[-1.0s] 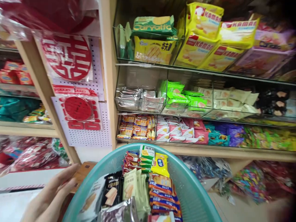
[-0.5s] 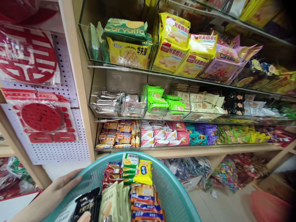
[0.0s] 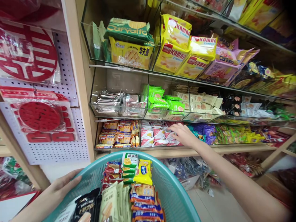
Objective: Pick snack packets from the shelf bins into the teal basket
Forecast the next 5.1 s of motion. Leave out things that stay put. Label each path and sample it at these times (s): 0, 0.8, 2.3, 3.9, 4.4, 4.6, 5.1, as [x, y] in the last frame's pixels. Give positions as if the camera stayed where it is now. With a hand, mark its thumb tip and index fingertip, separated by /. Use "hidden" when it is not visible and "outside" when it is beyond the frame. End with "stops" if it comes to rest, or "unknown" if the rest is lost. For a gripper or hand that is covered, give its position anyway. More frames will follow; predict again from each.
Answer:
pink and white snack packet: hidden [171, 135] outside hidden hidden hidden outside
right hand: [172, 133]/[168, 130] [171, 137]/[170, 133] outside/[141, 220] [163, 133]/[160, 129] [161, 135]/[159, 129] [161, 135]/[159, 130] [164, 132]/[165, 129]

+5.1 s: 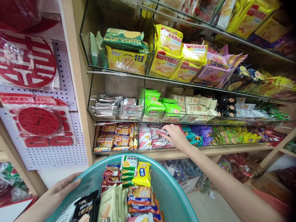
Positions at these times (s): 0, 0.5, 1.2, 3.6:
pink and white snack packet: [163, 133] [142, 203] outside [140, 202]
right hand: [162, 134]/[162, 131] [143, 203]/[140, 196] outside/[134, 216] [152, 130]/[152, 125]

